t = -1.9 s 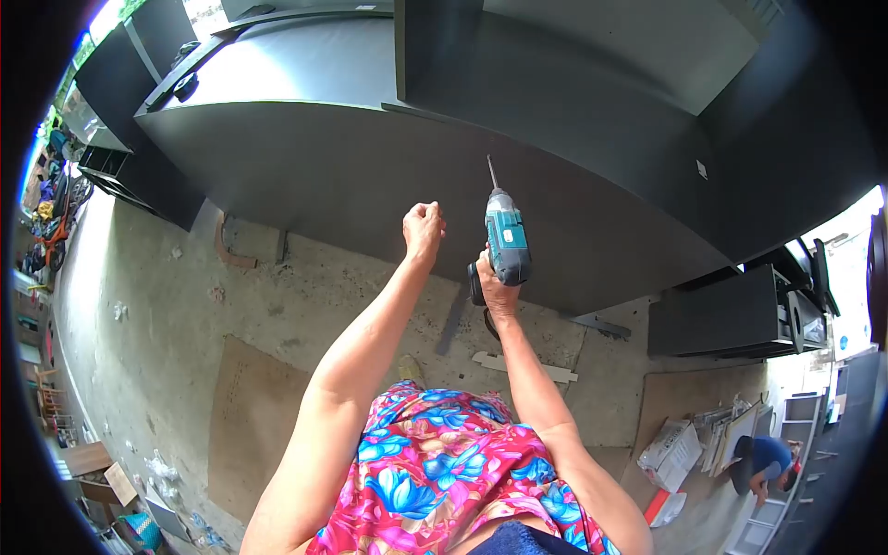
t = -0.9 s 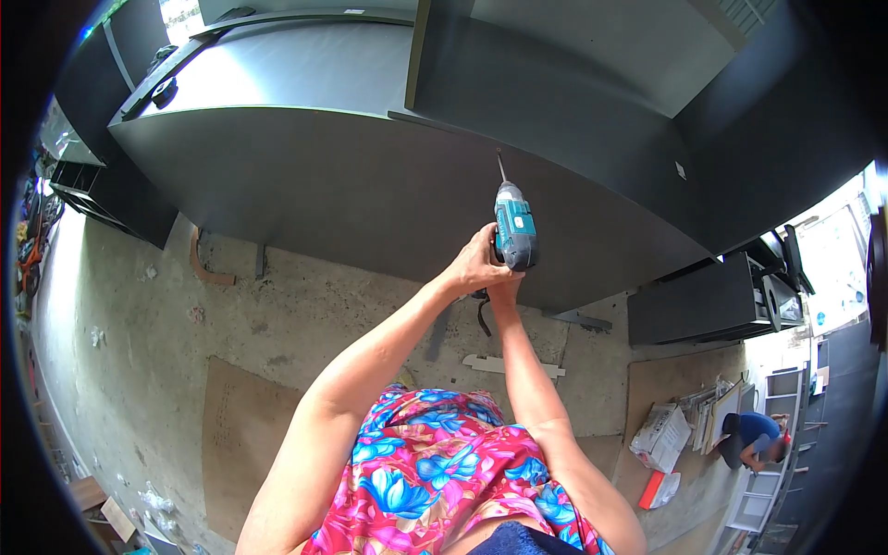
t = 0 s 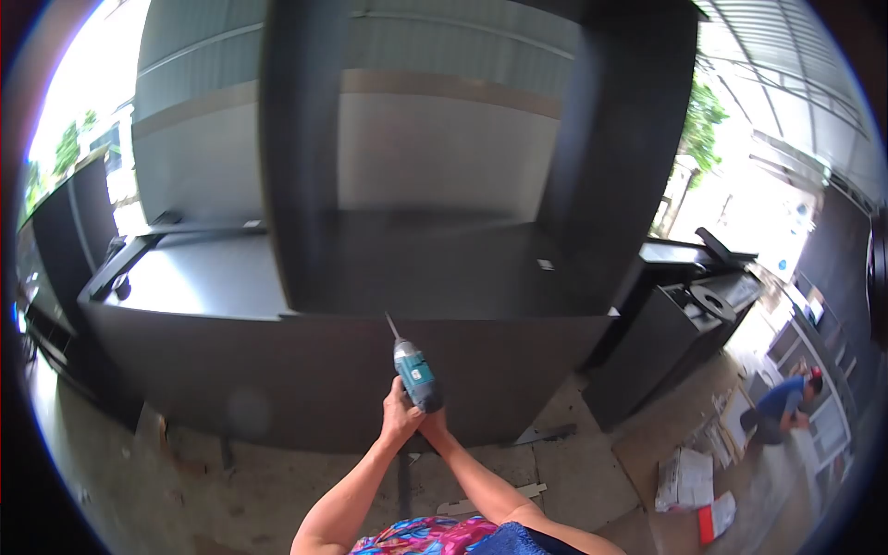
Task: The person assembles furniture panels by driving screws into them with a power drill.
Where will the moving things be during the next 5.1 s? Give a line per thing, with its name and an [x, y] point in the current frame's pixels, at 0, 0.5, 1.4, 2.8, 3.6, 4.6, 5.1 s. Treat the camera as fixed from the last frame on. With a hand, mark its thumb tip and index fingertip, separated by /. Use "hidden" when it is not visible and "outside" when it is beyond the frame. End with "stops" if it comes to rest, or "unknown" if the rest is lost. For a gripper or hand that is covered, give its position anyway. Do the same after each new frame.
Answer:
teal cordless power drill: [416, 375] [460, 359] [249, 392] [200, 347] [151, 333] [131, 337] [106, 330]
left hand: [430, 396]/[416, 381] [472, 382]/[452, 354] [258, 411]/[244, 399] [206, 361]/[198, 353] [153, 346]/[152, 341] [130, 350]/[129, 343] [108, 339]/[105, 334]
right hand: [406, 394]/[407, 390] [458, 376]/[451, 367] [245, 415]/[248, 406] [201, 361]/[201, 357] [145, 350]/[149, 346] [128, 356]/[130, 348] [103, 344]/[106, 340]

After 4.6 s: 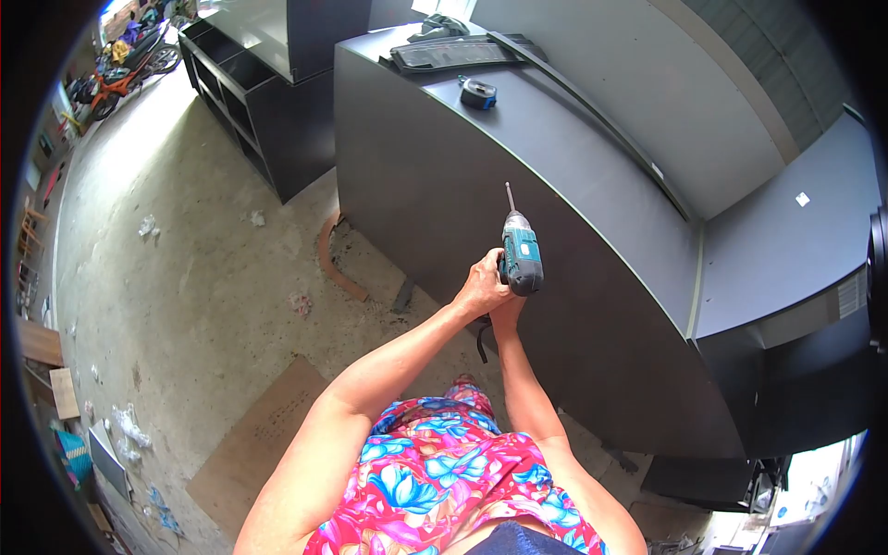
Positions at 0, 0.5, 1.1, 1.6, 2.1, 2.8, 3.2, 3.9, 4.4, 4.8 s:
teal cordless power drill: [522, 254] [456, 196] [441, 160] [428, 152] [346, 94] [327, 85] [311, 93] [320, 113] [262, 101] [230, 90]
left hand: [522, 282]/[506, 253] [467, 224]/[443, 196] [446, 179]/[425, 156] [433, 172]/[411, 145] [354, 106]/[337, 93] [330, 98]/[324, 89] [314, 103]/[307, 91] [312, 118]/[301, 105] [240, 104]/[243, 86] [203, 94]/[213, 76]
right hand: [493, 270]/[502, 260] [434, 212]/[440, 205] [421, 179]/[429, 170] [409, 172]/[417, 163] [331, 111]/[336, 111] [314, 98]/[320, 99] [297, 105]/[302, 104] [317, 132]/[316, 131] [264, 123]/[265, 118] [235, 112]/[242, 107]

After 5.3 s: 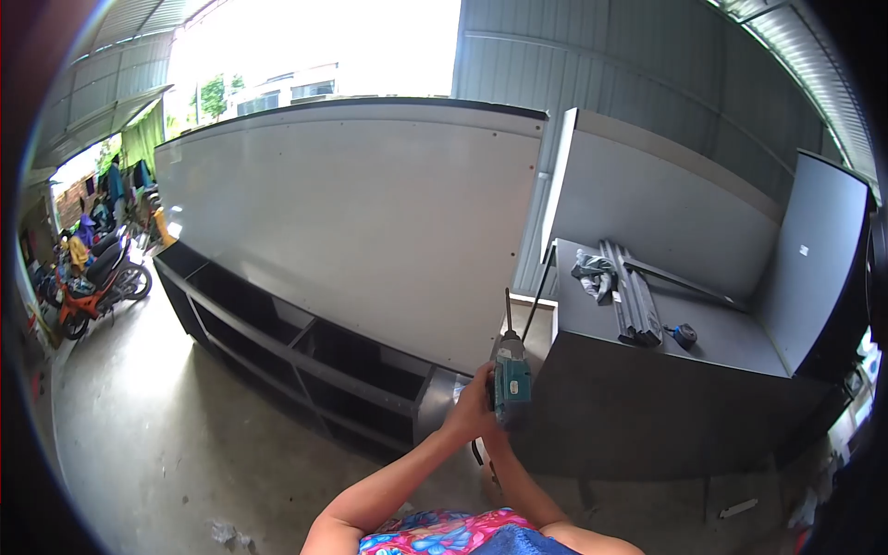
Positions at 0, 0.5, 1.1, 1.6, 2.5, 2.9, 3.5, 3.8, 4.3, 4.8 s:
teal cordless power drill: [511, 380] [507, 368] [502, 344] [527, 294] [498, 241] [478, 237] [411, 219] [418, 215] [364, 208] [301, 186]
left hand: [516, 409]/[498, 362] [501, 394]/[492, 347] [495, 373]/[486, 325] [516, 328]/[498, 269] [497, 273]/[468, 219] [468, 264]/[442, 216] [400, 247]/[379, 202] [402, 245]/[382, 203] [343, 236]/[345, 197] [280, 209]/[293, 180]
right hand: [488, 400]/[490, 383] [482, 383]/[496, 368] [477, 359]/[494, 345] [502, 319]/[517, 303] [462, 265]/[482, 247] [453, 268]/[467, 252] [400, 242]/[405, 229] [419, 239]/[412, 224] [365, 230]/[366, 216] [291, 206]/[308, 196]

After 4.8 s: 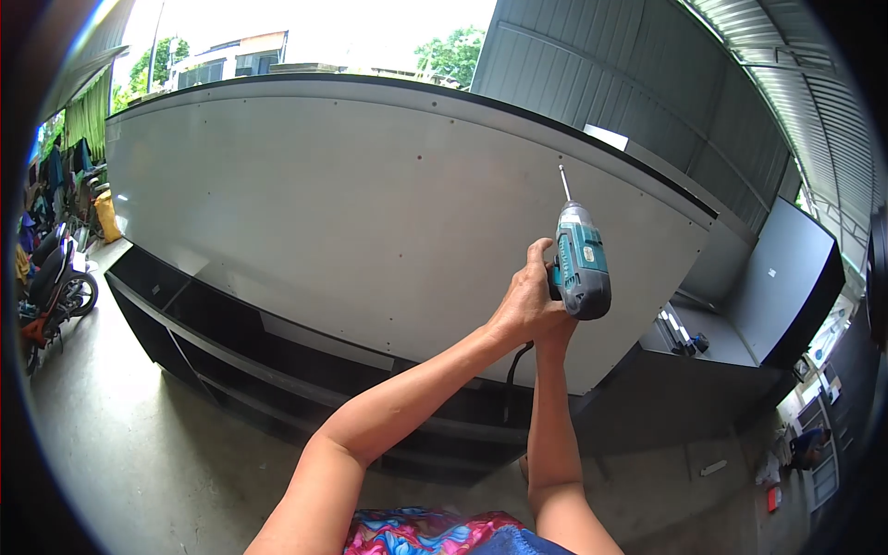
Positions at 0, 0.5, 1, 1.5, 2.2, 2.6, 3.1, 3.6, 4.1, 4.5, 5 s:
teal cordless power drill: [581, 261] [584, 232] [560, 237] [482, 205] [473, 219] [383, 189] [349, 171] [348, 214] [430, 248] [434, 269] [414, 340]
left hand: [583, 301]/[547, 242] [595, 268]/[553, 226] [574, 274]/[527, 222] [497, 233]/[460, 199] [469, 249]/[442, 203] [379, 216]/[355, 180] [344, 191]/[334, 171] [350, 236]/[340, 206] [427, 276]/[406, 231] [431, 294]/[408, 250] [414, 360]/[399, 326]
right hand: [548, 280]/[555, 263] [544, 255]/[561, 244] [524, 259]/[534, 247] [451, 232]/[466, 223] [438, 243]/[454, 229] [353, 223]/[372, 205] [326, 205]/[342, 193] [327, 238]/[339, 237] [396, 270]/[414, 257] [399, 290]/[415, 280] [393, 358]/[400, 357]

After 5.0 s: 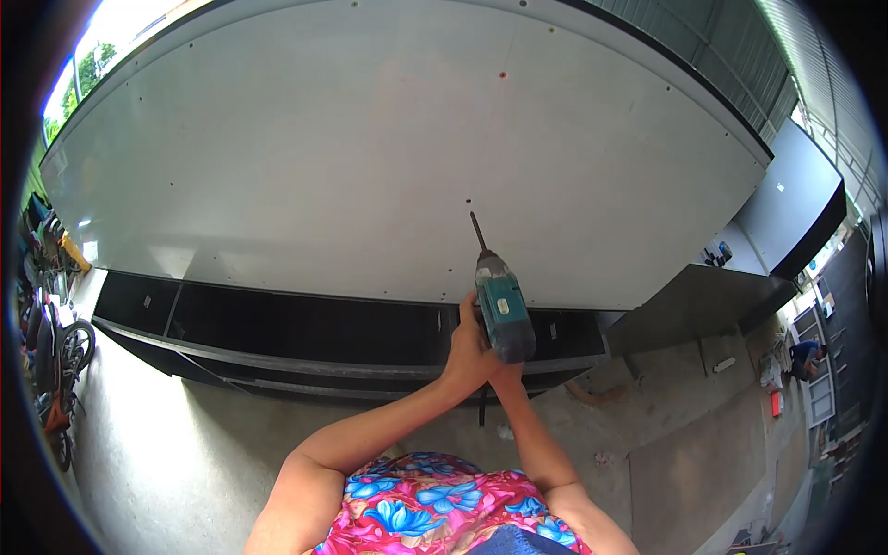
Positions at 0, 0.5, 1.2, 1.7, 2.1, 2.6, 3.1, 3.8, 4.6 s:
teal cordless power drill: [502, 307] [488, 329] [461, 377] [455, 352] [462, 394] [441, 337] [376, 132] [355, 117] [231, 101]
left hand: [514, 336]/[480, 293] [510, 354]/[477, 313] [473, 397]/[452, 364] [466, 374]/[447, 343] [468, 412]/[450, 377] [455, 377]/[409, 323] [355, 195]/[317, 106] [326, 188]/[311, 109] [210, 168]/[206, 100]
right hand: [477, 332]/[485, 328] [463, 350]/[474, 329] [444, 395]/[453, 380] [439, 372]/[445, 366] [444, 413]/[450, 402] [411, 354]/[415, 338] [341, 175]/[366, 145] [313, 173]/[351, 140] [206, 174]/[235, 133]

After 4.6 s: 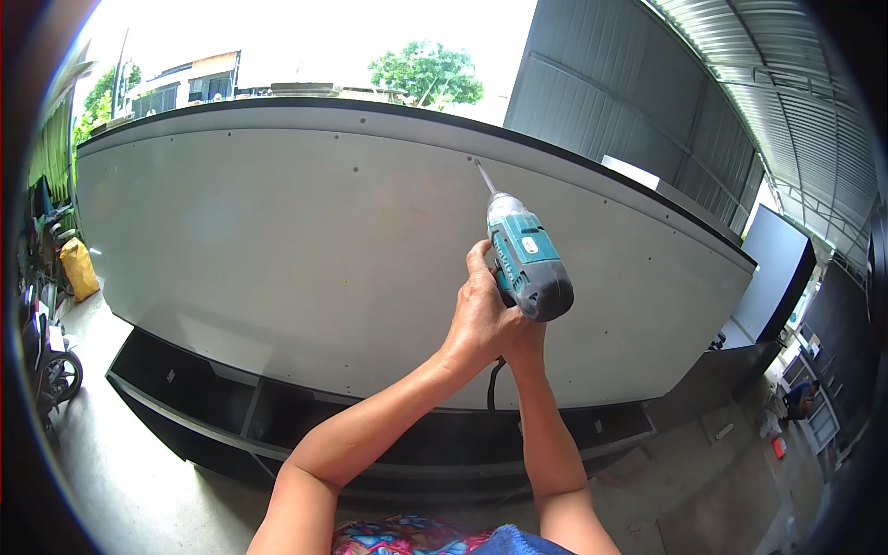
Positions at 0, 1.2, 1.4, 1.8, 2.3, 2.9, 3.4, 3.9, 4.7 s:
teal cordless power drill: [527, 257] [508, 242] [408, 228] [410, 253] [282, 194] [249, 178] [236, 175] [220, 168] [198, 178]
left hand: [546, 297]/[487, 242] [526, 281]/[466, 234] [424, 264]/[377, 220] [416, 305]/[362, 245] [276, 235]/[265, 192] [231, 209]/[246, 190] [216, 206]/[231, 183] [203, 193]/[213, 176] [183, 205]/[189, 188]
right hand: [481, 292]/[499, 271] [463, 281]/[483, 259] [383, 269]/[407, 242] [364, 303]/[391, 270] [248, 243]/[269, 219] [226, 222]/[248, 200] [214, 222]/[237, 197] [198, 214]/[223, 188] [180, 221]/[195, 205]

